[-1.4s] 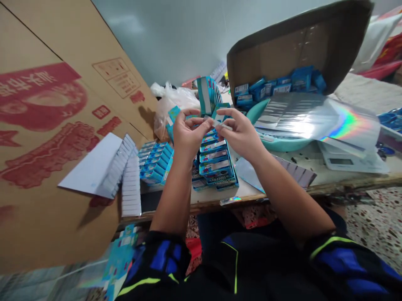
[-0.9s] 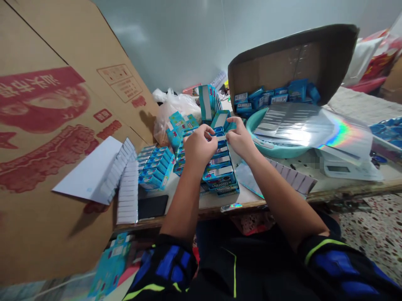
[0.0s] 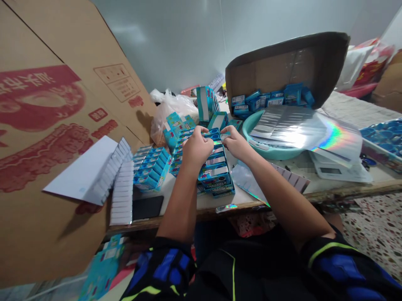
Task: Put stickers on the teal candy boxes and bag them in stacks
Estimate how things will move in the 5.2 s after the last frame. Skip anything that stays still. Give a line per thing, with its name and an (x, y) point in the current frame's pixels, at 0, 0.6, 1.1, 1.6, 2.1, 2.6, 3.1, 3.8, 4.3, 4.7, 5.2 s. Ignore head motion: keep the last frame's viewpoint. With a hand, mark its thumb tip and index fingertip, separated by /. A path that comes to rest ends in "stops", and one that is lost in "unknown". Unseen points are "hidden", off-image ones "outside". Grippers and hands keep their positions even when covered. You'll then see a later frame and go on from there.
holographic sticker sheet: (271, 178) (271, 178) (271, 178) (262, 177) (264, 182) (262, 183) (262, 180) (253, 186) stops
holographic sticker strip: hidden hidden hidden hidden hidden hidden (277, 206) (211, 122) (217, 130) (217, 139) (212, 139)
left hand: (207, 142)/(209, 133) (206, 139)/(204, 128) (212, 144)/(206, 134) (243, 191)/(251, 196) (266, 177)/(279, 170) (272, 188)/(284, 185) (268, 196)/(275, 196) (208, 120)/(207, 122) (214, 132)/(208, 136) (212, 139)/(206, 142) (208, 139)/(214, 137)
right hand: (224, 143)/(222, 134) (225, 138)/(223, 130) (224, 145)/(219, 137) (273, 168)/(270, 160) (283, 205)/(271, 202) (281, 210)/(274, 204) (296, 203)/(285, 199) (211, 124)/(215, 118) (222, 130)/(219, 127) (220, 138)/(219, 133) (263, 152)/(259, 143)

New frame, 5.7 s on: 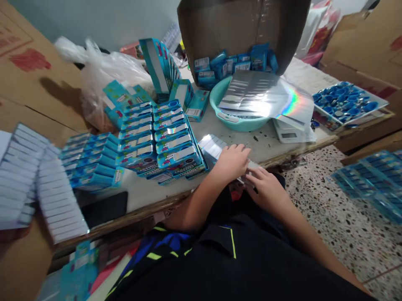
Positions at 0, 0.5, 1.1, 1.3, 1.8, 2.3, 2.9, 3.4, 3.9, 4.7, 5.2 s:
holographic sticker sheet: (223, 155) (225, 155) (229, 157) (233, 159) (225, 169) stops
stack of teal candy boxes: (97, 162) (97, 162) (97, 162) (97, 162) (97, 162) (97, 162) (97, 162) (97, 162) (97, 162) (97, 162) (104, 168)
holographic sticker strip: hidden hidden (246, 175) (227, 170) (166, 86) (168, 100) (171, 96) (170, 96) (178, 105) (167, 114) (167, 114)
left hand: (247, 159)/(246, 156) (245, 167)/(252, 155) (243, 185)/(246, 184) (216, 173)/(228, 174) (167, 81)/(160, 89) (167, 94)/(163, 99) (169, 96)/(155, 87) (163, 88)/(148, 79) (169, 106)/(161, 96) (150, 106)/(151, 97) (125, 187)/(94, 194)
right hand: (246, 185)/(240, 179) (251, 185)/(242, 180) (256, 183)/(249, 180) (254, 164)/(247, 158) (171, 86)/(162, 77) (179, 94)/(174, 101) (179, 98)/(179, 97) (176, 100)/(178, 97) (187, 103)/(182, 98) (180, 115)/(183, 114) (222, 201)/(215, 206)

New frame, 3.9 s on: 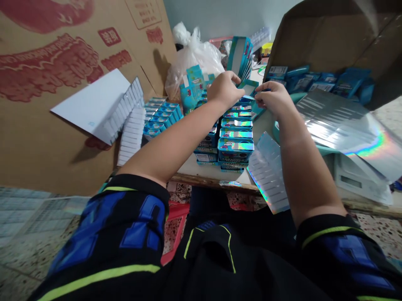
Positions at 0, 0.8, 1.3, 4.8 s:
holographic sticker sheet: (269, 173) (269, 173) (269, 173) (282, 161)
stack of teal candy boxes: (163, 119) (163, 119) (164, 126) (223, 101)
holographic sticker strip: (249, 97) (237, 102) (237, 102) hidden
left hand: (240, 95)/(238, 84) (228, 90)/(234, 82) (172, 147)/(152, 141) (190, 194)/(183, 192)
right hand: (256, 98)/(255, 92) (244, 106)/(246, 107) (252, 201)/(247, 201) (304, 194)/(304, 185)

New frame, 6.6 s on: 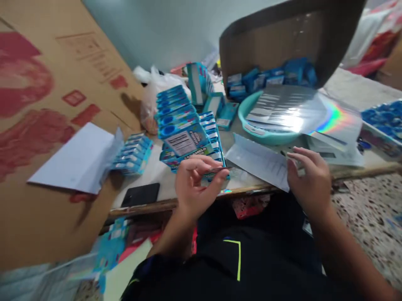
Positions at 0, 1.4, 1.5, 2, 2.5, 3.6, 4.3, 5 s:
holographic sticker sheet: (261, 161) (261, 161) (261, 161) (261, 161) (261, 161) (261, 155) (250, 155) (252, 157)
holographic sticker strip: (217, 170) (135, 199) (160, 215) (147, 140) (163, 138) (175, 130) stops
left hand: (228, 173)/(211, 171) (175, 190)/(44, 135) (173, 192)/(62, 128) (148, 144)/(141, 117) (155, 142)/(151, 116) (230, 209)/(233, 212) (278, 170)/(286, 165) (273, 191)/(277, 195)
right hand: (290, 162)/(286, 155) (146, 191)/(137, 197) (140, 182)/(134, 198) (144, 122)/(147, 128) (175, 121)/(162, 111) (294, 147)/(296, 142) (278, 190)/(274, 184) (284, 177)/(284, 171)

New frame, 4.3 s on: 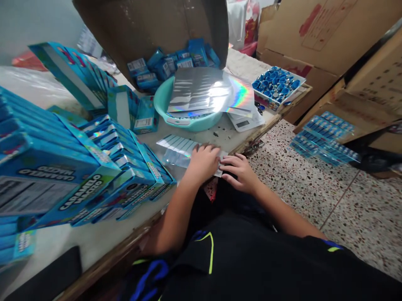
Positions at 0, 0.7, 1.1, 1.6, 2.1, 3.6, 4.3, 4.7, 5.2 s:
holographic sticker sheet: (188, 154) (189, 155) (189, 171) (189, 171) (189, 171) (189, 171) (195, 158) (183, 157) (210, 139)
holographic sticker strip: hidden (217, 171) (39, 255) hidden hidden outside outside stops
left hand: (217, 157)/(222, 149) (217, 180)/(220, 182) (100, 232)/(0, 244) unknown
right hand: (223, 175)/(218, 171) (223, 160)/(222, 155) (131, 194)/(85, 181) unknown

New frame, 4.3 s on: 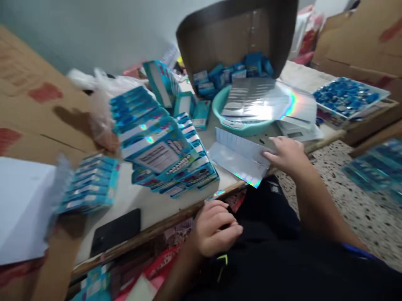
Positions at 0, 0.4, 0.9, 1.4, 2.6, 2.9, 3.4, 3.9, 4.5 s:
holographic sticker sheet: (241, 157) (234, 154) (265, 141) (287, 159) (279, 174) (293, 189) (299, 164) (283, 157) (235, 155)
holographic sticker strip: hidden hidden hidden hidden hidden hidden hidden (282, 167) (125, 165)
left hand: (238, 237)/(243, 245) (252, 171)/(259, 163) (277, 196)/(265, 167) unknown
right hand: (264, 152)/(266, 142) (264, 180)/(253, 177) (316, 156)/(310, 157) (330, 154)/(306, 139) (273, 159)/(263, 157) (277, 162)/(266, 163) (339, 161)/(325, 161) (330, 149)/(320, 150) (237, 106)/(229, 87)

